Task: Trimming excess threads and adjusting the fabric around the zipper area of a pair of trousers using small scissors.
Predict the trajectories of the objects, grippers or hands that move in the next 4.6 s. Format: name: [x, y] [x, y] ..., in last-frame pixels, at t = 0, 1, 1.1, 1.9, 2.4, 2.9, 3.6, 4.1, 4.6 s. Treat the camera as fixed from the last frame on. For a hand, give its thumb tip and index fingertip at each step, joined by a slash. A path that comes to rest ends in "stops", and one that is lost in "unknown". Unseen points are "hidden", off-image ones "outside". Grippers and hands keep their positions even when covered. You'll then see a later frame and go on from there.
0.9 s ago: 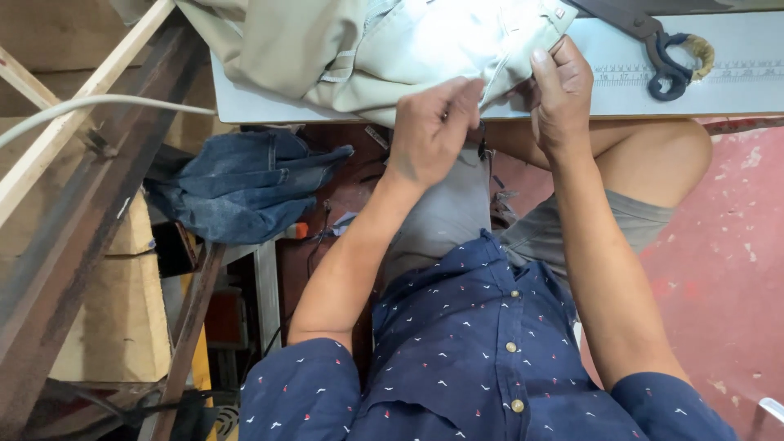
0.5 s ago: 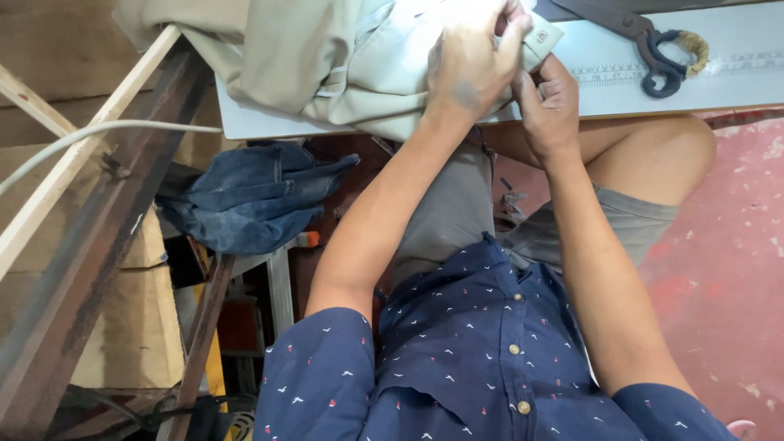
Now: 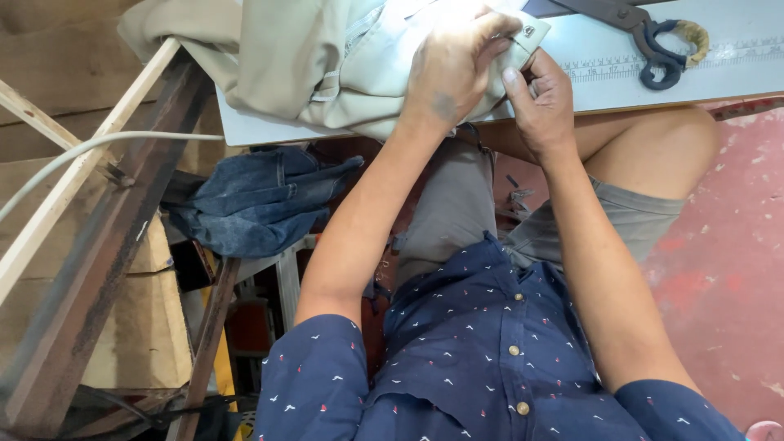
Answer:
light khaki trousers: [361, 64] [358, 68] [360, 67] [361, 71] [357, 65] [353, 70] [356, 79] [365, 71] [354, 78]
left hand: [503, 39]/[511, 24] [450, 66]/[441, 87] [448, 64]/[444, 84] [461, 81]/[455, 98] [466, 68]/[462, 78] [458, 70]/[449, 83] [446, 58]/[442, 78] [436, 102]/[432, 105] [413, 91]/[417, 92]
right hand: [507, 70]/[499, 70] [483, 62]/[481, 64] [475, 65]/[475, 66] [479, 60]/[495, 81] [490, 55]/[492, 62] [488, 86]/[487, 93] [502, 119]/[513, 110] [467, 110]/[489, 112] [488, 97]/[513, 120]

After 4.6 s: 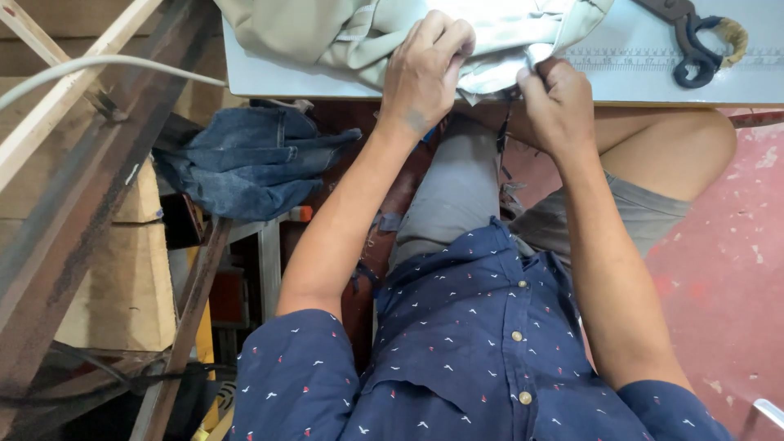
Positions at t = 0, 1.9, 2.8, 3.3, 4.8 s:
light khaki trousers: [386, 31] [384, 24] [439, 37] [450, 55] [420, 37]
left hand: [451, 53]/[458, 53] [481, 32]/[453, 56] unknown
right hand: [522, 72]/[545, 100] [491, 99]/[500, 102] [462, 57]/[459, 62] [499, 69]/[499, 74] [479, 58]/[482, 54]

